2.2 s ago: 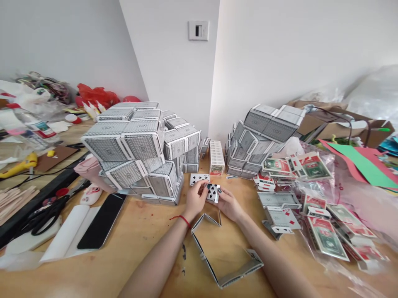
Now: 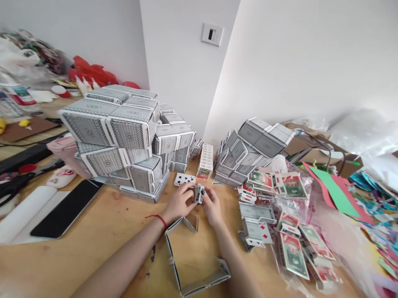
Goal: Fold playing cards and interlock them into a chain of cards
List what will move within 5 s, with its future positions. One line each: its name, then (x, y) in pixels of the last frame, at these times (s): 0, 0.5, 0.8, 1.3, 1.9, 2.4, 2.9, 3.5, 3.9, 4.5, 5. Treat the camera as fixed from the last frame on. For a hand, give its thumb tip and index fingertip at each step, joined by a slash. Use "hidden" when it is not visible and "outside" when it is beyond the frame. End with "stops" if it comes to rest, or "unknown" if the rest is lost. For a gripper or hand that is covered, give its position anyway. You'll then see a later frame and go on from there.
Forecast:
left hand: (196, 203)/(194, 203) (194, 202)/(196, 202) (194, 201)/(194, 202) (190, 203)/(191, 206) (193, 205)/(193, 208) (195, 206)/(194, 209) (196, 204)/(190, 203) (197, 207)/(197, 189) stops
right hand: (203, 194)/(203, 188) (201, 194)/(198, 188) (199, 192)/(196, 187) (198, 195)/(198, 189) (199, 198)/(200, 193) (200, 201)/(206, 192) (194, 207)/(201, 193) (200, 203)/(204, 190) (201, 201)/(201, 189) (201, 199)/(196, 206) (201, 199)/(198, 211)

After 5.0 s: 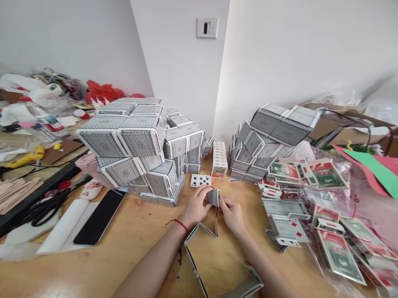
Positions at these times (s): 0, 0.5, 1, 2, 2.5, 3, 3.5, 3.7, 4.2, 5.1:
folded pair of playing cards: (213, 198) (213, 198) (223, 191) hidden hidden hidden hidden hidden hidden hidden
pair of spade playing cards: hidden hidden (205, 182) (217, 197) (218, 196) (219, 192) (217, 196) stops
left hand: (209, 204)/(214, 190) (210, 205)/(215, 191) (201, 192)/(205, 179) (209, 200)/(216, 203) (210, 200)/(219, 199) (207, 198)/(216, 195) (208, 199)/(217, 199) (206, 199)/(217, 199) (207, 193)/(207, 185) (208, 192)/(208, 184)
right hand: (220, 198)/(218, 210) (216, 204)/(213, 208) (232, 191)/(237, 183) (225, 194)/(222, 196) (226, 194)/(224, 193) (227, 193)/(227, 191) (228, 193)/(225, 196) (225, 194)/(223, 196) (223, 195)/(220, 198) (221, 196)/(219, 195)

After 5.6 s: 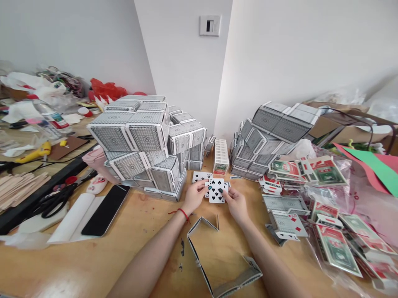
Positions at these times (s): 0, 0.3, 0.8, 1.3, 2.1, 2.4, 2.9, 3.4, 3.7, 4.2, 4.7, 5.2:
left hand: (209, 189)/(209, 180) (209, 189)/(209, 181) (210, 189)/(210, 180) (209, 189)/(212, 188) (213, 190)/(213, 185) (211, 189)/(212, 192) (212, 188)/(212, 196) (214, 192)/(212, 202) (211, 190)/(210, 199) (216, 195)/(214, 202) (214, 194)/(213, 200) (214, 192)/(213, 200)

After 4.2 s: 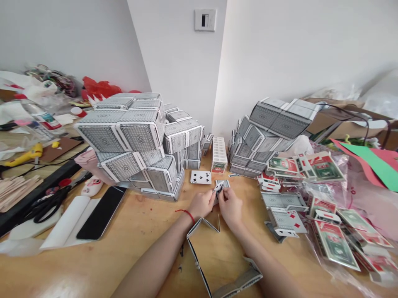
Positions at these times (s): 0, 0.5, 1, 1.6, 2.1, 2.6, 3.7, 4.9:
pair of spade playing cards: (218, 189) (217, 191) (215, 190) (214, 189) (209, 191) (206, 192) (215, 191) (213, 195)
left hand: (215, 194)/(213, 201) (213, 192)/(211, 198) (212, 191)/(212, 199) (211, 189)/(209, 198) (218, 192)/(219, 188) (213, 188)/(213, 187) (209, 187)/(211, 181) (208, 189)/(212, 187)
right hand: (221, 191)/(220, 193) (222, 188)/(219, 192) (220, 192)/(218, 194) (221, 191)/(220, 193) (215, 194)/(217, 197) (210, 196)/(210, 195) (222, 189)/(221, 187) (219, 191)/(219, 189)

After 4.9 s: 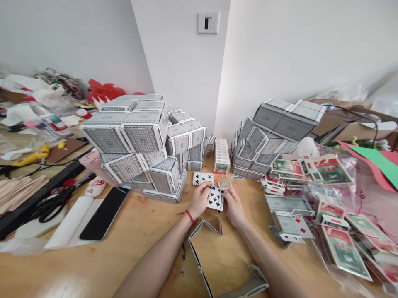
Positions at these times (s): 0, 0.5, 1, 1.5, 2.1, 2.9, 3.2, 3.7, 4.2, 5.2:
right hand: (222, 193)/(221, 192) (226, 193)/(217, 192) (218, 194)/(220, 202) (219, 193)/(215, 194) (219, 193)/(217, 200) (220, 199)/(212, 198) (220, 199)/(212, 197) (221, 193)/(217, 193) (220, 196)/(217, 196) (225, 191)/(223, 191)

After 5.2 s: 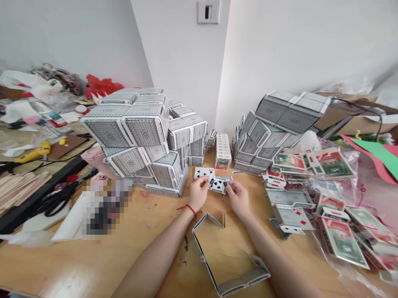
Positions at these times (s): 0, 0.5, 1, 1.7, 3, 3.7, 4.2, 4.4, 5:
pair of spade playing cards: (218, 185) (218, 192) (217, 189) (216, 189) (216, 195) (216, 199) (215, 195) stops
left hand: (210, 183)/(212, 182) (213, 184)/(218, 183) (211, 185)/(215, 186) (209, 186)/(213, 186) (209, 187)/(213, 190) (214, 188)/(213, 193) (214, 185)/(217, 187) (216, 186)/(219, 188) (217, 186)/(220, 184)
right hand: (226, 185)/(224, 185) (221, 187)/(218, 188) (222, 186)/(222, 186) (222, 187)/(221, 185) (223, 186)/(218, 187) (218, 193)/(212, 194) (219, 191)/(215, 195) (218, 191)/(213, 196) (215, 194)/(210, 186)

